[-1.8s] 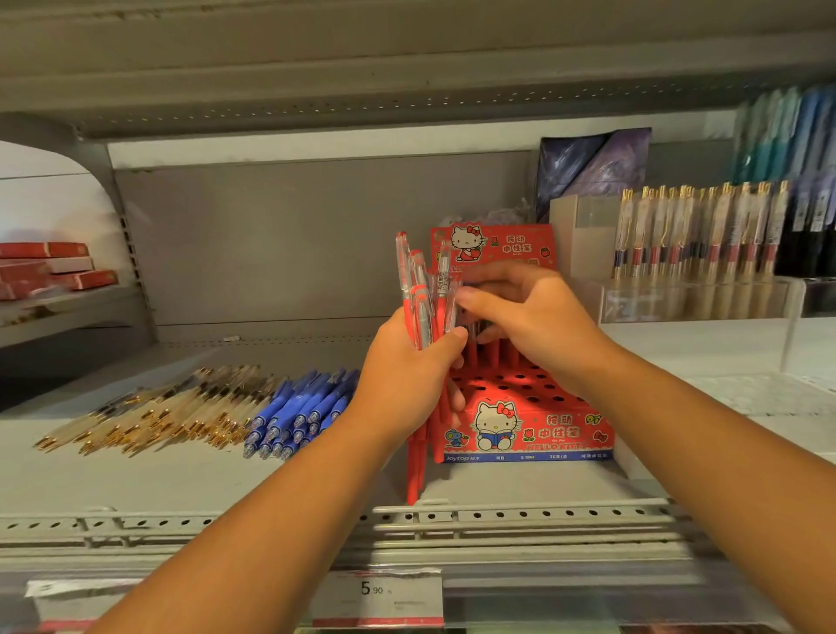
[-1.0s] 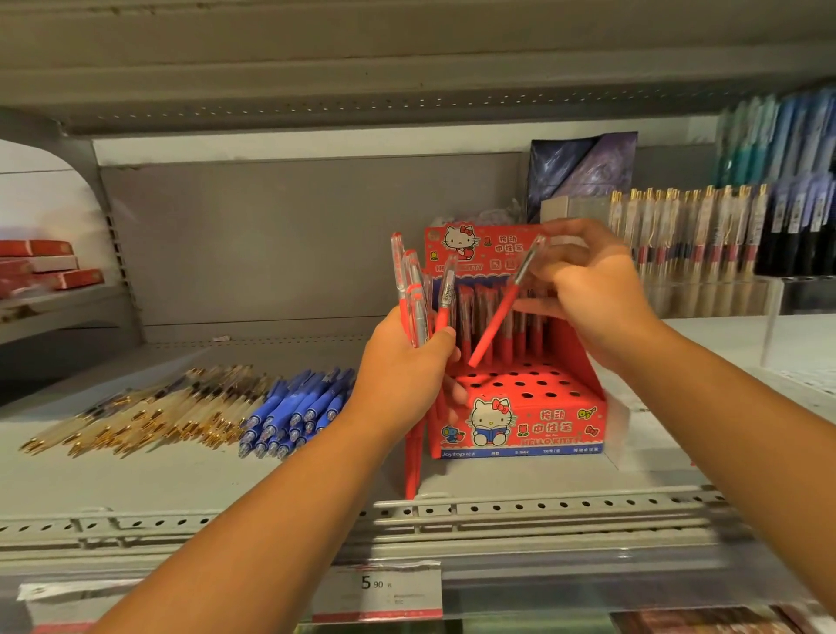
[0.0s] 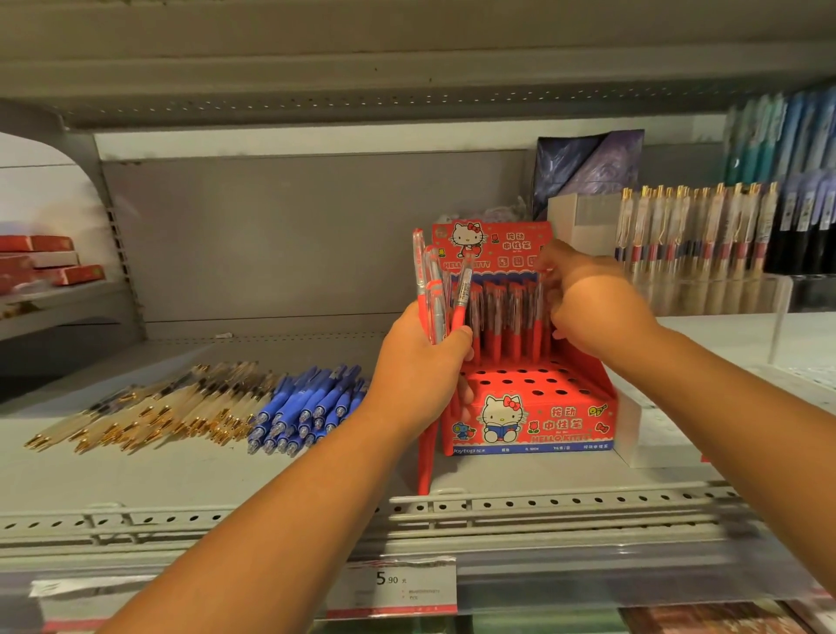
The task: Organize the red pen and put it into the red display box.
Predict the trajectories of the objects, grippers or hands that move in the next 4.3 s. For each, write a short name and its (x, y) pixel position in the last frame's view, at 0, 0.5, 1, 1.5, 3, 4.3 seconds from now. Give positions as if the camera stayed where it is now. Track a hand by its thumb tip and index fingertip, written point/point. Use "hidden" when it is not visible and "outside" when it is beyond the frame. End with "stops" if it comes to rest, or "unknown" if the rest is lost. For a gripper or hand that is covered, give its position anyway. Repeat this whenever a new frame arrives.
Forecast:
bunch of red pens: (434, 342) (434, 342) (436, 340) (431, 341) (427, 341) (406, 331)
red pen with clear cap: (457, 323) (460, 320) (475, 314) (552, 297) (559, 323) hidden
red pen with clear cap: hidden hidden hidden hidden (464, 336) (486, 307)
left hand: (459, 330)/(461, 324) (461, 322)/(463, 310) (475, 315)/(471, 315) (467, 319)/(462, 314) (460, 310)/(460, 309) (435, 303)/(446, 294)
right hand: (563, 292)/(540, 268) (547, 297)/(539, 268) (487, 269)/(482, 255) (551, 244)/(560, 220) (596, 306)/(581, 295) (504, 250)/(503, 253)

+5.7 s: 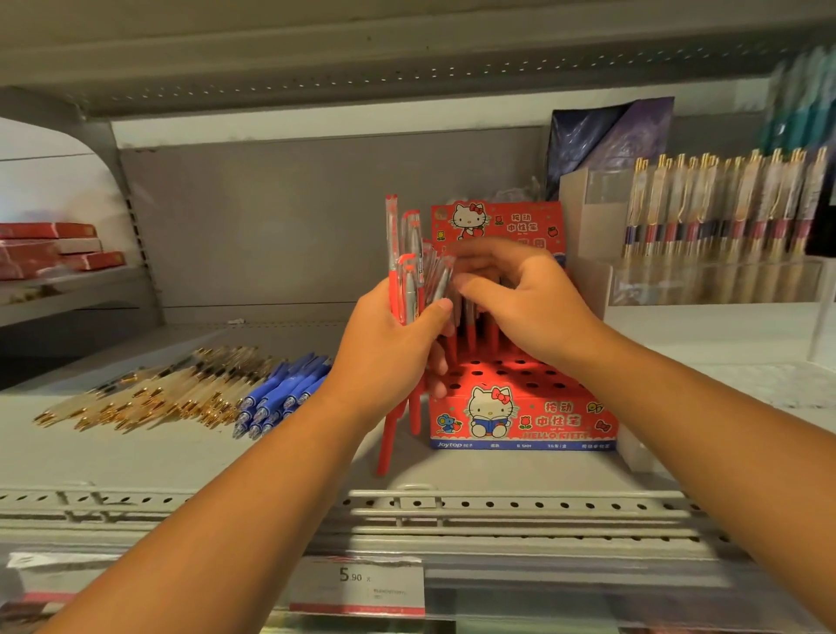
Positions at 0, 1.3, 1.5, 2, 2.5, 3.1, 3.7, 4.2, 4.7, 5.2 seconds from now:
bunch of red pens: (404, 327) (389, 326) (391, 325) (397, 330) (405, 337) (401, 338) (398, 338) (401, 335) (404, 336) (413, 344)
red pen with clear cap: (434, 320) (491, 301) (497, 303) (474, 318) stops
red pen with clear cap: hidden hidden hidden hidden (431, 298) (472, 290) (509, 297) (505, 304) (494, 317) hidden
left hand: (442, 299)/(443, 300) (442, 285)/(413, 293) (422, 265)/(417, 296) (423, 267)/(421, 303) (445, 291)/(439, 305) (435, 290)/(434, 306) (427, 281)/(427, 306) (430, 286)/(432, 310) (440, 287)/(437, 315) (461, 306)/(451, 312)
right hand: (455, 277)/(443, 253) (505, 224)/(528, 212) (502, 233)/(526, 221) (477, 274)/(478, 264) (462, 254)/(454, 228) (500, 224)/(508, 211) (510, 233)/(524, 216) (504, 253)/(516, 241) (494, 274)/(492, 279) (442, 289)/(442, 292)

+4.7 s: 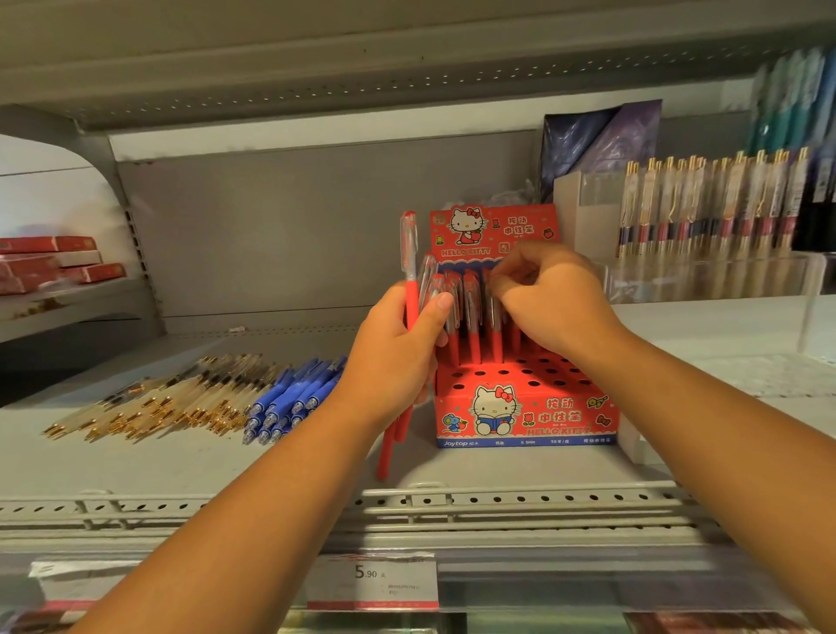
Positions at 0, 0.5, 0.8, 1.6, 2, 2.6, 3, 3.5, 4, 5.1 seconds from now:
bunch of red pens: (409, 340) (417, 347) (417, 342) (414, 340) (415, 341) (418, 335) (411, 340) (406, 345) (410, 344) (426, 339)
red pen with clear cap: hidden hidden (447, 318) (532, 300) (515, 317) (504, 313) stops
red pen with clear cap: hidden hidden hidden (427, 323) (429, 323) (432, 316) (446, 308) (539, 278) (545, 298) (537, 315)
left hand: (442, 291)/(440, 318) (463, 309)/(453, 315) (459, 298)/(454, 316) (435, 295)/(442, 323) (441, 297)/(446, 328) (448, 290)/(464, 312) (435, 318)/(445, 318) (422, 271)/(430, 303) (421, 299)/(438, 309) (460, 289)/(462, 315)
right hand: (494, 276)/(492, 281) (444, 293)/(444, 296) (457, 275)/(457, 283) (529, 236)/(554, 224) (504, 289)/(513, 284) (462, 272)/(444, 258) (471, 262)/(463, 259) (573, 221)/(561, 192) (569, 251)/(545, 229) (550, 274)/(528, 250)

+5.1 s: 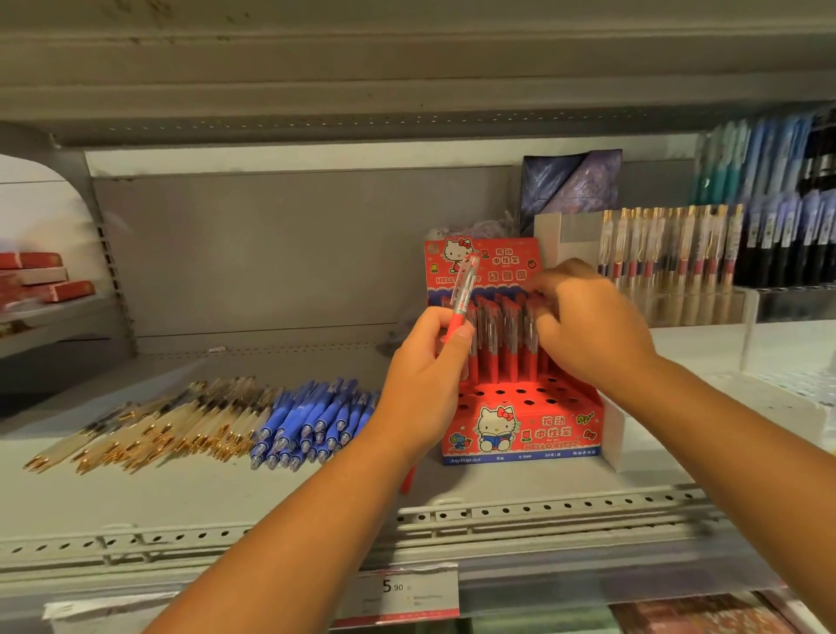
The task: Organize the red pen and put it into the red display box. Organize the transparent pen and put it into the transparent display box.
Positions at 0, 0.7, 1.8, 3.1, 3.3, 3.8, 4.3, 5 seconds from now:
red pen with clear cap: hidden (506, 298) (551, 341) hidden hidden hidden hidden hidden
red pen with clear cap: hidden (428, 406) (467, 380) (465, 331) (463, 335) (457, 357) hidden hidden
left hand: (469, 321)/(473, 344) (434, 345)/(460, 334) (480, 334)/(471, 301) (453, 398)/(445, 363) (450, 408)/(458, 373) (449, 406)/(457, 370) (338, 380)/(340, 347) (28, 411)/(39, 398)
right hand: (542, 304)/(520, 282) (526, 243)/(543, 213) (554, 311)/(544, 302) (463, 315)/(461, 254) (462, 322)/(462, 262) (455, 360)/(447, 310) (376, 367)/(364, 329) (130, 388)/(157, 370)

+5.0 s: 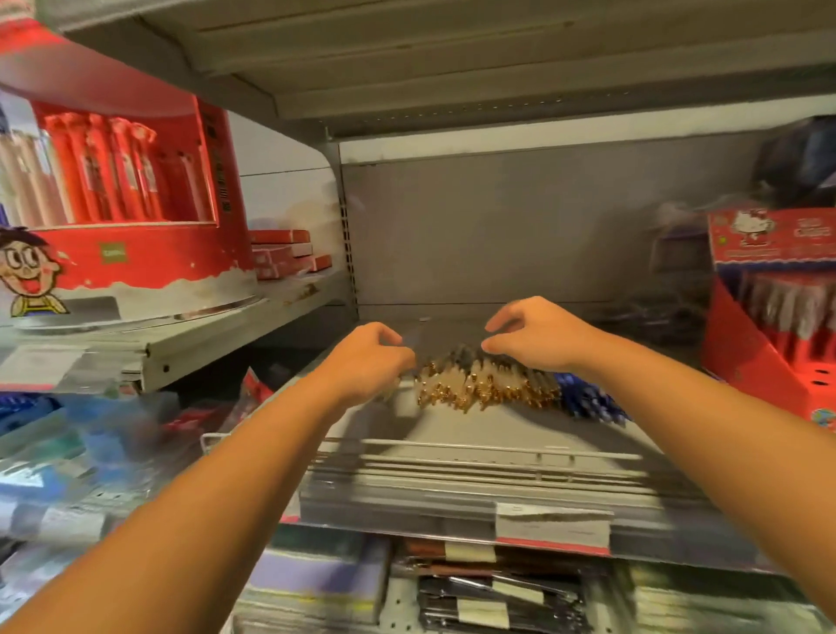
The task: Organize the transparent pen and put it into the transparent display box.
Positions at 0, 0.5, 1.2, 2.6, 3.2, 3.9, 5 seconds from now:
bunch of transparent gold-tipped pens: (428, 382) (428, 382) (436, 378) (426, 372) (400, 328) (411, 293) outside
transparent gold-tipped pen: hidden hidden hidden hidden (425, 344) (420, 365) outside
left hand: (412, 354)/(406, 345) (443, 347)/(417, 373) (461, 354)/(456, 353) (437, 360)/(433, 355) (417, 305)/(410, 304) (433, 275)/(428, 276) outside
right hand: (479, 342)/(482, 329) (469, 334)/(453, 332) (469, 360)/(460, 344) (464, 358)/(456, 352) (432, 351)/(420, 361) (408, 348)/(420, 367) outside

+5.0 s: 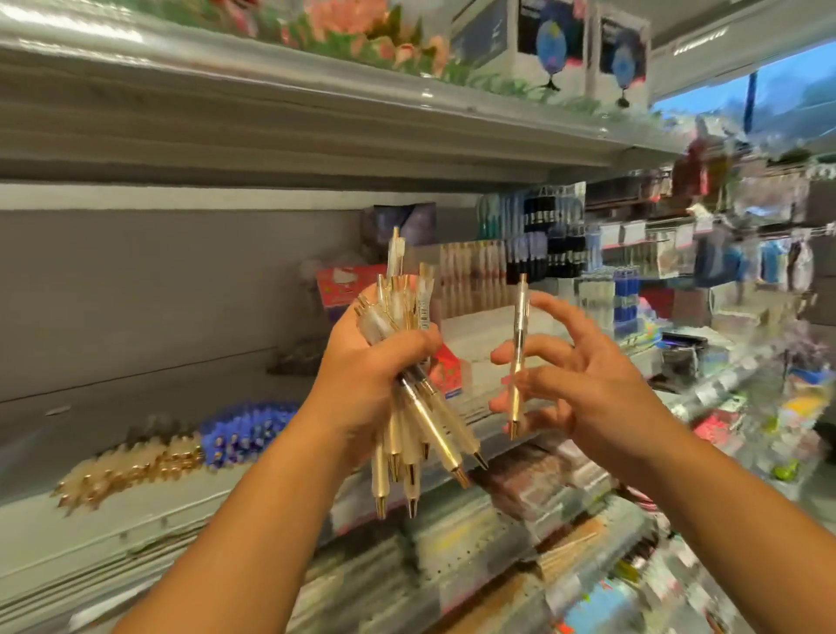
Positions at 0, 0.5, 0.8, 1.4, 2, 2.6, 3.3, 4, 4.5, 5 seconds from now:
bunch of transparent gold-tipped pens: (402, 379) (483, 334) (442, 311) (453, 324) (441, 339) stops
transparent gold-tipped pen: (519, 356) (569, 326) (519, 295) (471, 304) (462, 323) (474, 319) (490, 314) stops
left hand: (442, 342)/(427, 311) (508, 307)/(489, 286) (454, 284)/(443, 270) (456, 303)/(443, 284) (444, 319)/(425, 297) (445, 312)/(421, 296) (459, 304)/(428, 296) (440, 312)/(427, 300) stops
right hand: (504, 380)/(515, 294) (553, 345)/(570, 277) (509, 311)/(525, 256) (447, 321)/(458, 272) (448, 328)/(448, 301) (462, 318)/(460, 307) (465, 327)/(462, 292) (459, 313)/(468, 270) (454, 326)/(454, 305) (462, 307)/(458, 295)

